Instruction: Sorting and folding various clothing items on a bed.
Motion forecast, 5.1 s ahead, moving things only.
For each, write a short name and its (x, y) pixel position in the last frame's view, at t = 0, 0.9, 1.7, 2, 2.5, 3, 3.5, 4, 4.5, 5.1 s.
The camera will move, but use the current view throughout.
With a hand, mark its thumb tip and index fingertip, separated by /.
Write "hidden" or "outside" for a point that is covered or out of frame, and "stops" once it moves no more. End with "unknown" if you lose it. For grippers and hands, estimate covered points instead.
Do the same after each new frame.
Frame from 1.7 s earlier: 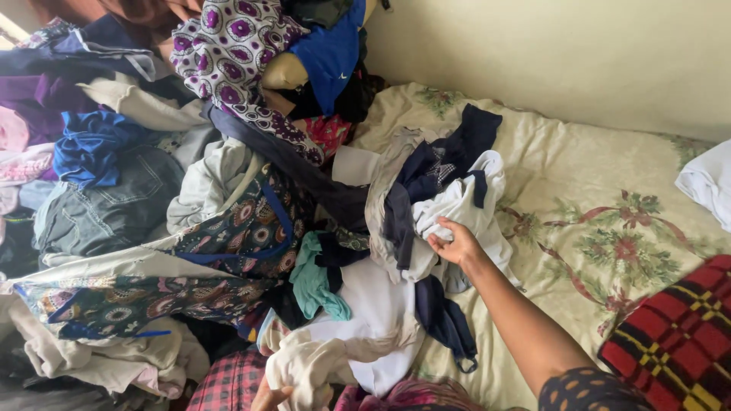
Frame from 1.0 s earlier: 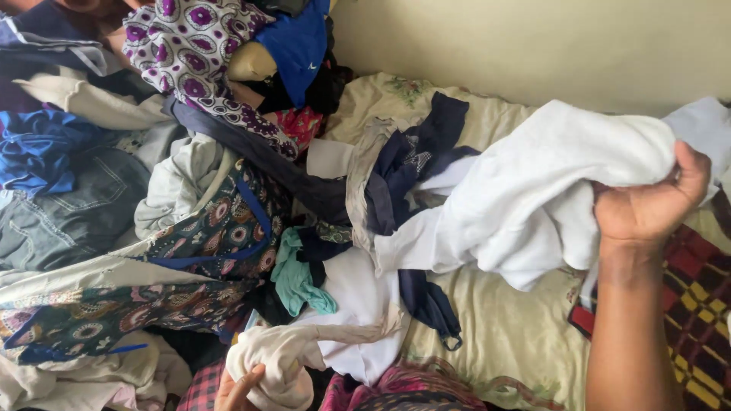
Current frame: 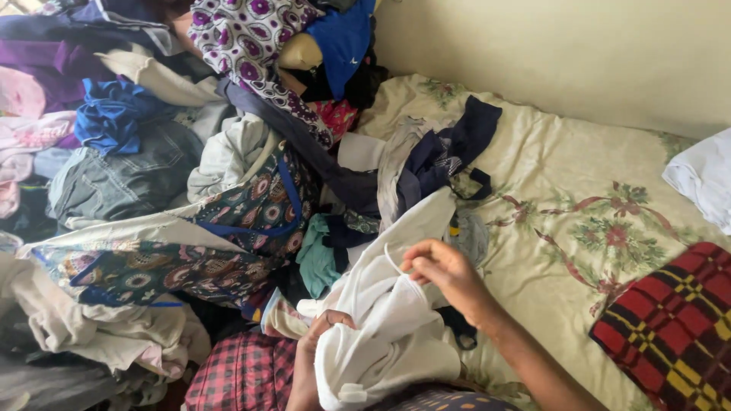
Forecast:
white garment: (383, 325) (381, 303) (433, 223) (411, 235) (378, 309) (383, 319) (373, 315) (264, 335) outside (245, 365)
cream garment: (311, 311) hidden (307, 318) (296, 322) (310, 348) hidden hidden hidden hidden hidden
left hand: (356, 348)/(349, 328) (328, 319)/(322, 311) (293, 322)/(288, 296) (334, 322)/(323, 295) (367, 349)/(357, 320) (336, 384)/(330, 333) (305, 353)/(298, 333) outside/(225, 397) outside outside
right hand: (415, 268)/(404, 265) (437, 229)/(429, 233) (488, 164)/(472, 170) (449, 181)/(433, 190) (400, 328)/(387, 327) (405, 295)/(387, 292) (410, 351)/(392, 335) (234, 354)/(228, 365) (254, 371)/(254, 370) (315, 365)/(311, 367)

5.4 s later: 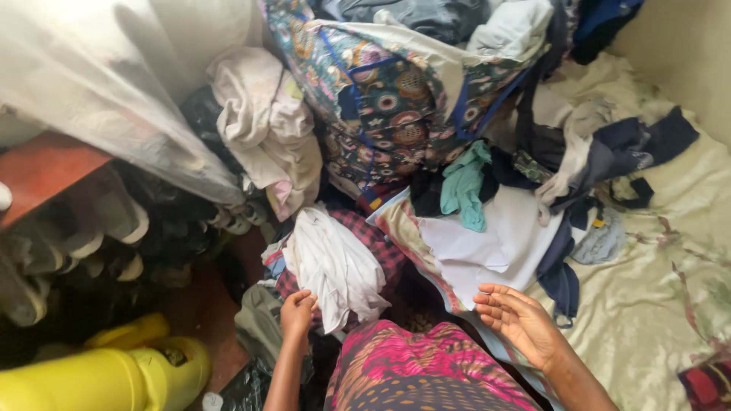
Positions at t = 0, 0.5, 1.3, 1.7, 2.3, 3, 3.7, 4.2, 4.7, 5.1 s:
grey-blue leggings: (535, 137) (535, 137) (535, 137) (559, 125) (689, 171) (720, 168) outside outside outside (709, 173)
left hand: (313, 298)/(310, 292) (402, 272)/(403, 265) (526, 249)/(522, 243) (482, 250)/(478, 244) (624, 201)/(614, 211) (673, 212)/(697, 192) (647, 207)/(649, 152) (642, 227)/(650, 180) (678, 210)/(660, 188) outside
right hand: (498, 293)/(482, 289) (531, 301)/(516, 293) (597, 224)/(587, 220) (561, 193)/(557, 189) (670, 249)/(670, 249) (717, 178)/(680, 170) outside outside outside (650, 254)/(644, 214)

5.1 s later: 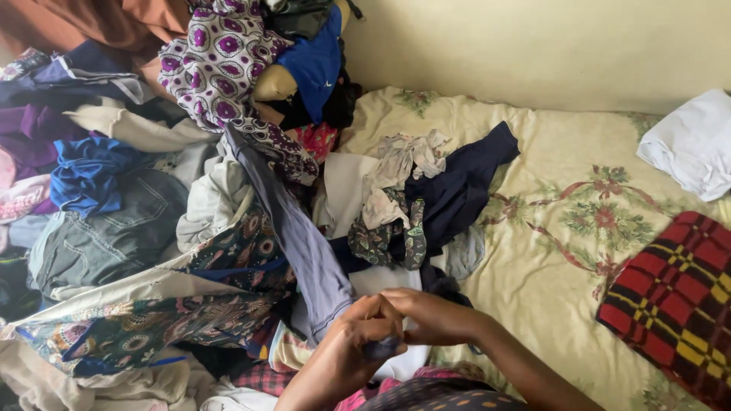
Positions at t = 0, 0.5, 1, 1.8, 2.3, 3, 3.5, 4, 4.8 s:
grey-blue leggings: (337, 303) (380, 331) (397, 288) (376, 270) (340, 301) (303, 301) (327, 245) (226, 269) (79, 168)
left hand: (403, 351)/(391, 342) (332, 370)/(332, 345) (317, 336)/(313, 320) (355, 283)/(337, 248) (370, 310)/(367, 278) (241, 268)/(268, 252) (310, 306)/(301, 284) (251, 272)/(257, 247) (96, 204)/(60, 176)
right hand: (393, 345)/(368, 312) (437, 298)/(424, 292) (490, 275)/(488, 269) (394, 272)/(384, 254) (393, 254)/(380, 245) (384, 332)/(353, 290) (375, 250)/(337, 250) (383, 286)/(360, 285) (437, 275)/(420, 274)

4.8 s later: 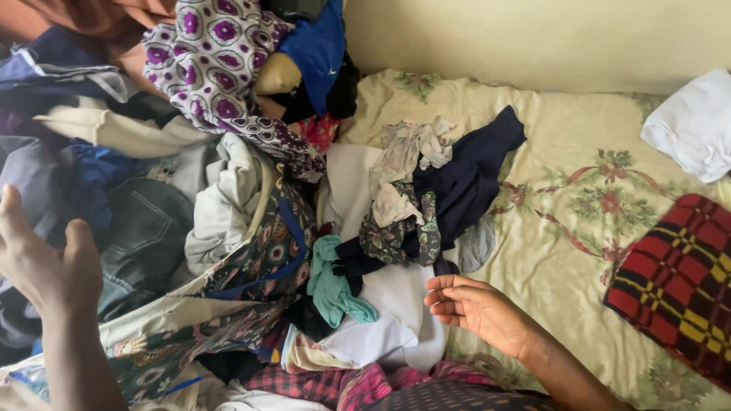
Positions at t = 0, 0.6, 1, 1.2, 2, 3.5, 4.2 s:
grey-blue leggings: (34, 200) hidden hidden hidden outside stops
off-white garment with pink stains: (405, 162) (405, 162) (401, 145) (394, 164) (452, 308) (435, 327) (449, 334)
left hand: (62, 231)/(13, 201) (110, 191)/(84, 187) (112, 187)/(85, 180) (115, 185)/(89, 174) (392, 237)/(398, 234) (326, 297)/(359, 277) (381, 259)/(405, 255)
right hand: (452, 289)/(433, 286) (426, 248)/(427, 238) (385, 240)/(380, 233) (384, 289)/(381, 288) outside (517, 249)/(503, 247) (500, 276)/(464, 256)

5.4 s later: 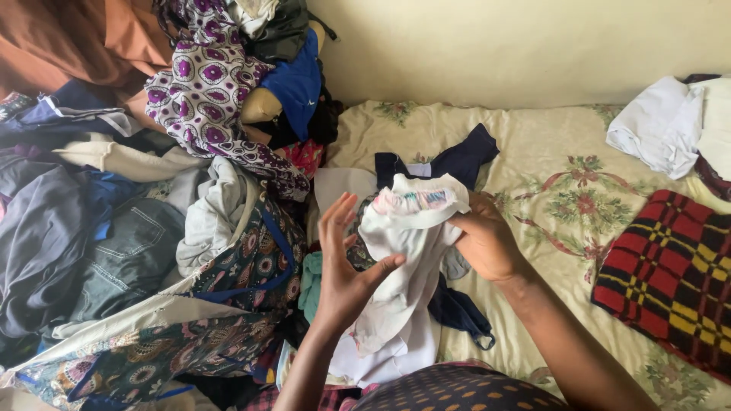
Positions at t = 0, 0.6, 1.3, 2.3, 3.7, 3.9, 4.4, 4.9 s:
off-white garment with pink stains: (405, 245) (437, 201) (414, 284) (406, 235) (397, 273) (383, 289) (359, 274) (368, 299)
left hand: (399, 254)/(362, 205) (357, 234)/(358, 229) (368, 262)/(394, 269) (371, 258)/(363, 248) (385, 291)/(353, 252) (369, 285)/(343, 245) (343, 304)/(333, 292) (366, 308)/(369, 290)
right hand: (449, 211)/(434, 197) (543, 169)/(510, 148) (465, 244)/(423, 262) (452, 213)/(446, 198) (427, 275)/(407, 259) (412, 274)/(401, 268) (399, 286)/(395, 272) (387, 270)/(380, 257)

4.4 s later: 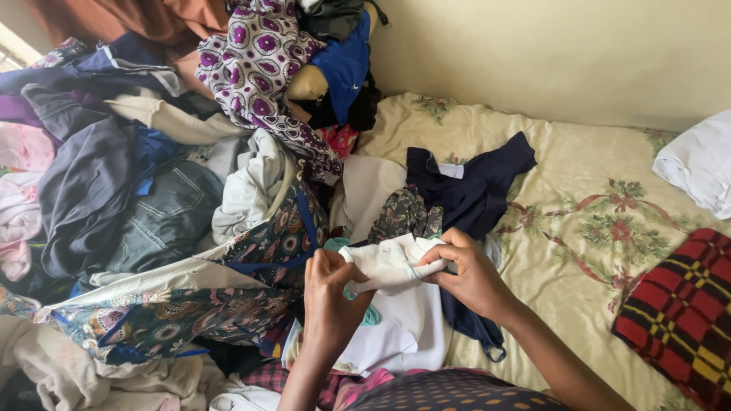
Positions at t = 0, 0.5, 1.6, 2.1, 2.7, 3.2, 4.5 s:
off-white garment with pink stains: (392, 263) (396, 289) (215, 156) (236, 154) stops
small dark floral cloth: (405, 216) (405, 216) (405, 216) (405, 216) (408, 226) (437, 200) (639, 288)
left hand: (366, 289)/(360, 275) (390, 297)/(394, 280) (257, 157)/(240, 141) (390, 295)/(394, 279) (379, 339)/(381, 321) (399, 294)/(400, 277) (540, 248)/(544, 230)
right hand: (425, 282)/(423, 267) (418, 263)/(412, 249) (501, 256)/(488, 250) (479, 264)/(469, 259) (381, 283)/(382, 265) (430, 239)/(443, 234) (576, 248)/(570, 233)

